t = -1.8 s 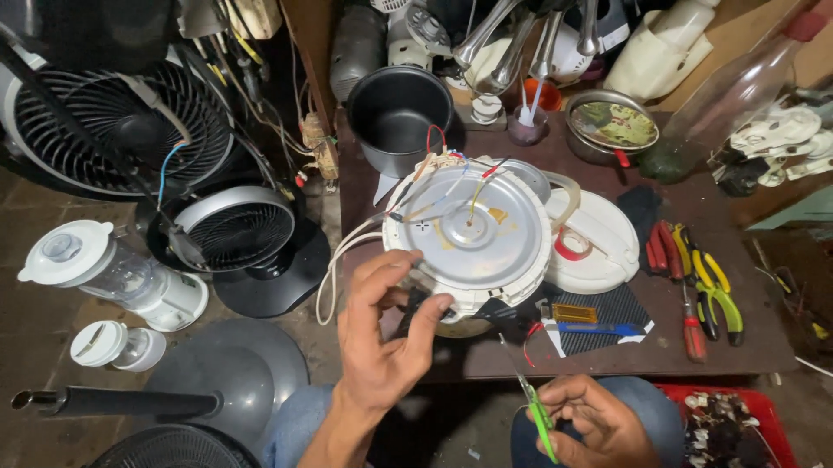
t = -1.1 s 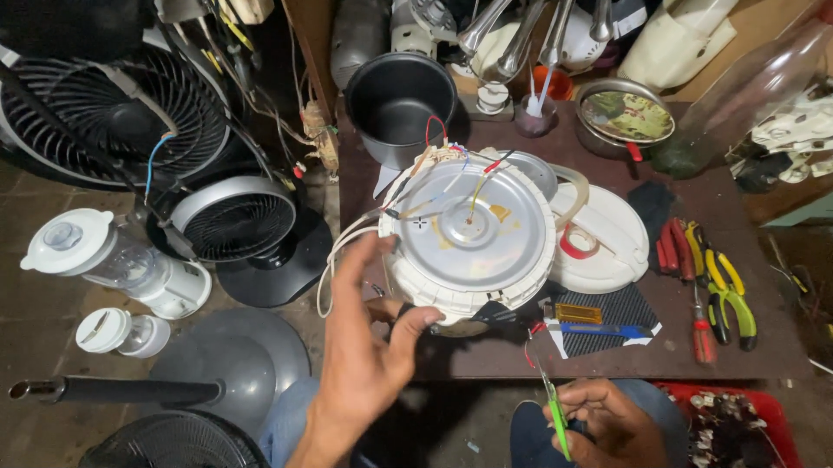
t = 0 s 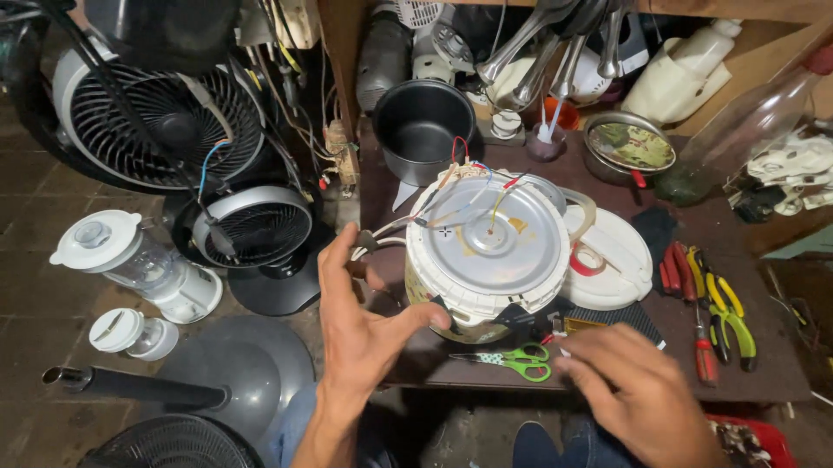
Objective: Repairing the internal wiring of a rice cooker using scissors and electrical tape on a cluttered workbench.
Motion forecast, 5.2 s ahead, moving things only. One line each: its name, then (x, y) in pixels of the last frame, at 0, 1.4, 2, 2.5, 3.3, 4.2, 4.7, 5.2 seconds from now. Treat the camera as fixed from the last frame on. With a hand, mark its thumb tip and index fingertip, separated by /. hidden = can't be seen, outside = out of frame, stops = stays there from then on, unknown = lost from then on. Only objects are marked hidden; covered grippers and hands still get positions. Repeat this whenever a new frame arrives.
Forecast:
piece of black electrical tape: (366, 239) (478, 200) (466, 197) (465, 192) (471, 194) (465, 182) (460, 174) (462, 176)
white power cord with wire ends: (380, 242) (344, 248) (353, 245) (344, 246) stops
left hand: (445, 319)/(350, 227) (464, 209)/(462, 191) (466, 207)/(453, 176) (459, 202)/(462, 186) (463, 205)/(459, 204) (438, 184)/(453, 181) (441, 185)/(460, 178) (437, 188)/(461, 179)
right hand: (557, 368)/(554, 347) (487, 211)/(505, 195) (470, 199)/(472, 206) (471, 200)/(470, 197) (480, 201)/(479, 183) (453, 140)/(448, 150) (450, 158)/(439, 134) (447, 169)/(446, 129)

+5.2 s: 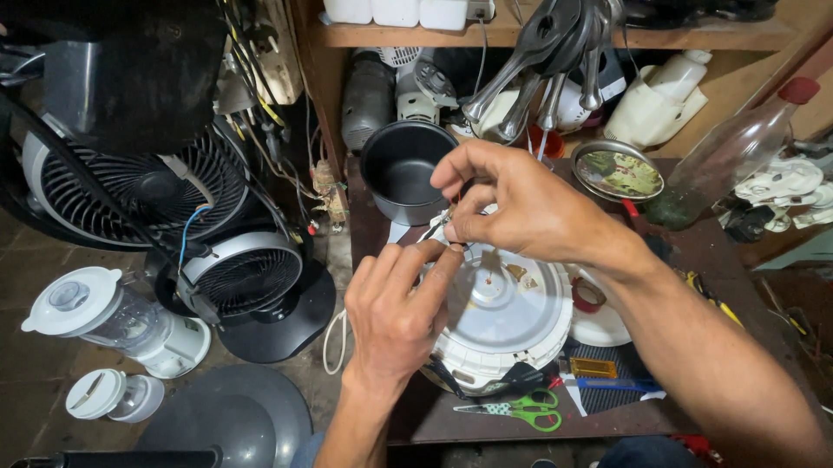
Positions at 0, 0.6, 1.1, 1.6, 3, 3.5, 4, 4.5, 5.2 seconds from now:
left hand: (432, 261)/(457, 248) (441, 254)/(440, 250) (444, 257)/(448, 251) (433, 254)/(440, 251) (447, 254)/(442, 260) (447, 245)/(446, 258) (439, 244)/(434, 270) (438, 244)/(444, 250) (438, 247)/(443, 242)
right hand: (441, 234)/(437, 192) (464, 248)/(475, 237) (474, 267)/(477, 269) (457, 269)/(460, 277) (461, 238)/(462, 240) (457, 216)/(442, 189) (459, 235)/(452, 203) (466, 234)/(446, 190) (478, 247)/(475, 246)

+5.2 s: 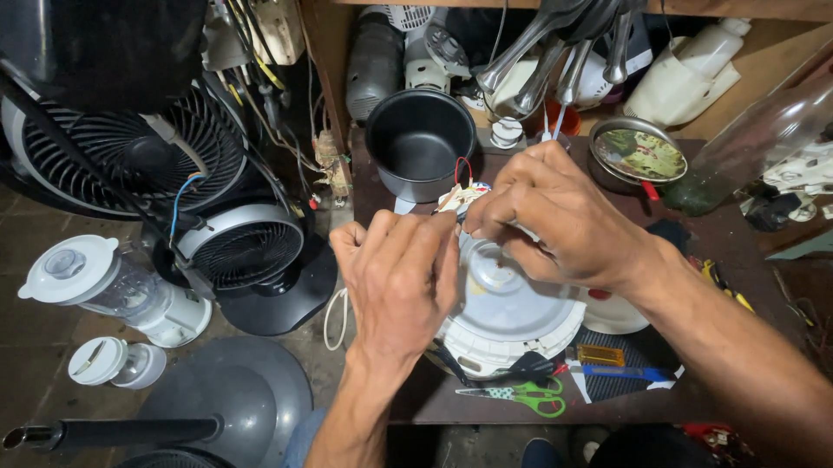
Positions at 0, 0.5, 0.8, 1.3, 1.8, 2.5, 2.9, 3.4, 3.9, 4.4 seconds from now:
amber lighter: (597, 355) (597, 355) (597, 355) (597, 355) (597, 355) (597, 355) (597, 355) (597, 355) (599, 347) (629, 309)
piece of black electrical tape: (461, 218) (460, 219) (451, 214) (453, 215) (462, 209) (457, 211) (454, 212) (467, 215) (478, 217) (484, 217)
white power cord with wire ends: (333, 304) (333, 305) (331, 306) (332, 304) (332, 305) (329, 305) (332, 305) (338, 302) (349, 310) (358, 316)
left hand: (448, 227)/(454, 221) (433, 232)/(451, 227) (444, 225)/(444, 227) (445, 229)/(445, 236) (427, 232)/(448, 229) (433, 219)/(434, 232) (439, 219)/(441, 226) (443, 221)/(446, 228) (432, 258)/(462, 237) (460, 240)/(454, 250)
right hand: (492, 228)/(489, 228) (464, 221)/(464, 199) (484, 199)/(483, 212) (474, 198)/(478, 214) (468, 218)/(456, 173) (476, 213)/(473, 215) (461, 207)/(467, 174) (495, 204)/(481, 204) (607, 355)/(595, 342) (628, 322)/(626, 304)

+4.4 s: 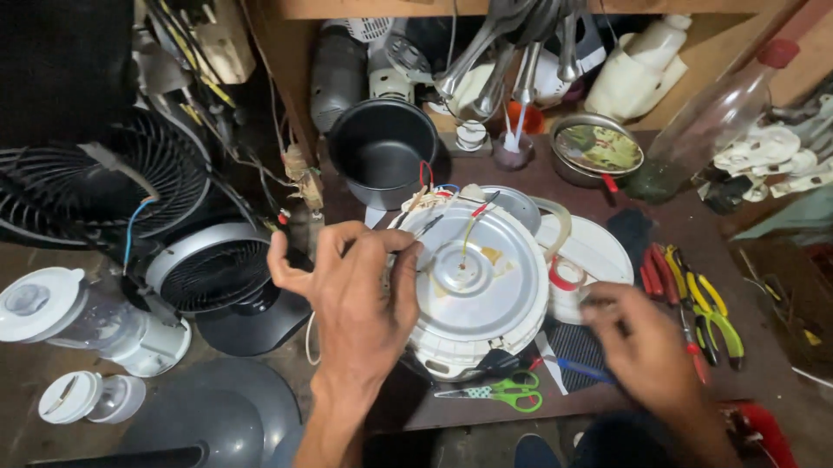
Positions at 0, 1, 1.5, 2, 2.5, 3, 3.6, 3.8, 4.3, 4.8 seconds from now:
amber lighter: (588, 302) (482, 256) (479, 264) (528, 227) (454, 265) (475, 246) (458, 265) (463, 263) (473, 272) (487, 254)
blue utility knife: (581, 368) (554, 386) stops
piece of black electrical tape: (431, 224) (443, 227) (444, 229) (431, 227) (420, 229) (409, 231) (405, 239) (407, 236) (418, 242) (428, 247)
white power cord with wire ends: (311, 331) (301, 322) (301, 320) (285, 325) (274, 329) (269, 331) (267, 330) (269, 329) (263, 336) (276, 330)
left hand: (411, 247)/(404, 258) (421, 249)/(412, 261) (421, 250)/(413, 262) (409, 250)/(402, 261) (394, 258)/(402, 248) (388, 249)/(383, 251) (390, 249)/(390, 252) (391, 252)/(394, 249) (359, 242)/(362, 216) (392, 250)/(382, 224)
right hand: (590, 314)/(588, 296) (481, 239)/(469, 232) (477, 251)/(465, 241) (493, 241)/(490, 203) (444, 233)/(433, 242) (433, 242)/(416, 208) (441, 279)/(422, 227) (426, 242)/(417, 224) (436, 253)/(432, 237) (441, 238)/(434, 223)

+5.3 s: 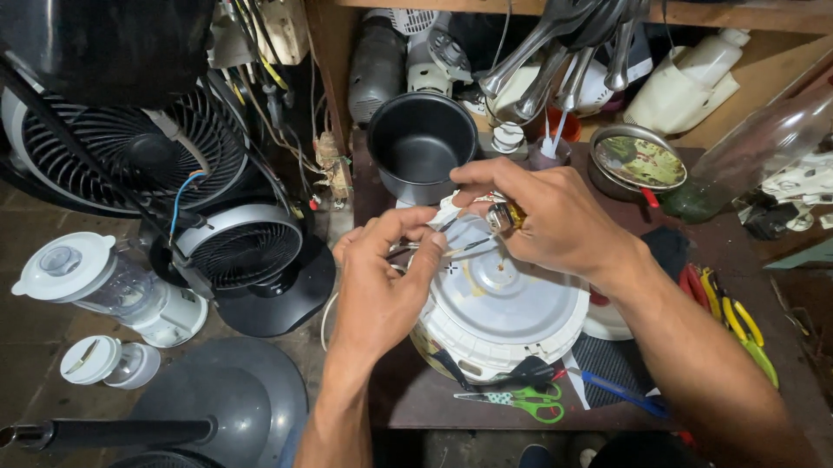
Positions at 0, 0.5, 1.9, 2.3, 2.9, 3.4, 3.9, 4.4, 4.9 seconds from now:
green-handled scissors: (518, 399) (518, 399) (516, 401) (521, 400) (590, 434) (584, 431) (577, 444) (572, 450) (545, 423)
amber lighter: (508, 214) (601, 217) (587, 372) stops
piece of black electrical tape: (476, 243) (463, 243) stops
piece of black electrical tape: hidden hidden (450, 371) (452, 331) (498, 345) (524, 382) (517, 404) (520, 408) (464, 363)
left hand: (437, 239)/(437, 217) (430, 235)/(437, 242) (445, 378)/(433, 355) (441, 340)/(439, 304) (484, 365)/(458, 290) (507, 403)/(487, 301) (503, 423)/(509, 399) (508, 431)/(523, 386) (460, 384)/(462, 326)
right hand: (501, 217)/(459, 175) (541, 214)/(553, 178) (544, 415)/(542, 406) (550, 420)/(543, 411) (644, 462)/(615, 438) (618, 464)/(606, 429) outside/(611, 448) outside/(604, 456) (576, 447)/(568, 429)

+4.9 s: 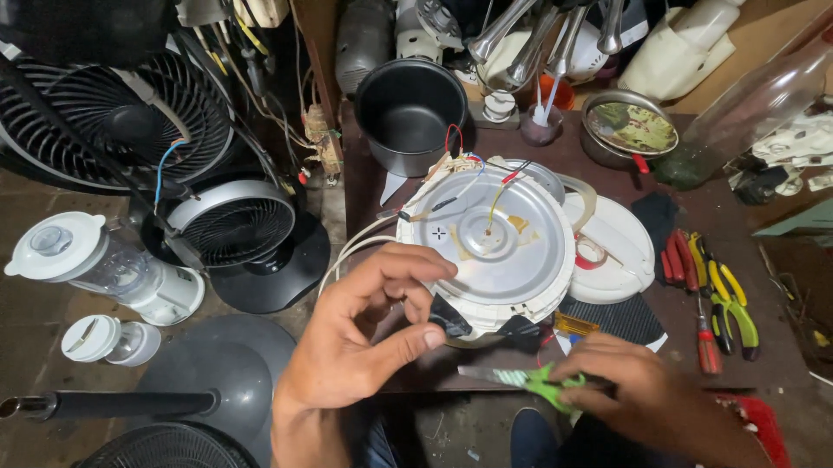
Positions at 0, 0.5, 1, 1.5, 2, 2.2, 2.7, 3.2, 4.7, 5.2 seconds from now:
green-handled scissors: (531, 378) (517, 349) stops
piece of black electrical tape: (448, 316) (476, 352) (489, 360) (452, 339) (438, 333) stops
small snippet of black electrical tape: hidden hidden (510, 362) (569, 309) (564, 274) (528, 218) (433, 171) (430, 183) hidden (407, 172)
white power cord with wire ends: (333, 265) (333, 265) (333, 265) (333, 265) (333, 265) (322, 271) (296, 284) stops
left hand: (443, 334)/(445, 279) (460, 354)/(474, 287) (473, 375)/(498, 329) (442, 328)/(456, 281) (437, 306)/(403, 238) (393, 202)/(387, 178) (405, 197)/(390, 152) (407, 198)/(414, 181) (400, 187)/(402, 176) (394, 186)/(401, 183)
right hand: (561, 400)/(553, 384) (588, 342)/(572, 331) (522, 370)/(535, 363) (586, 321)/(598, 304) (577, 289)/(586, 270) (538, 233)/(546, 204) (434, 165)/(437, 146) (432, 174)/(432, 156) (405, 169)/(431, 172) (413, 134)/(393, 124)

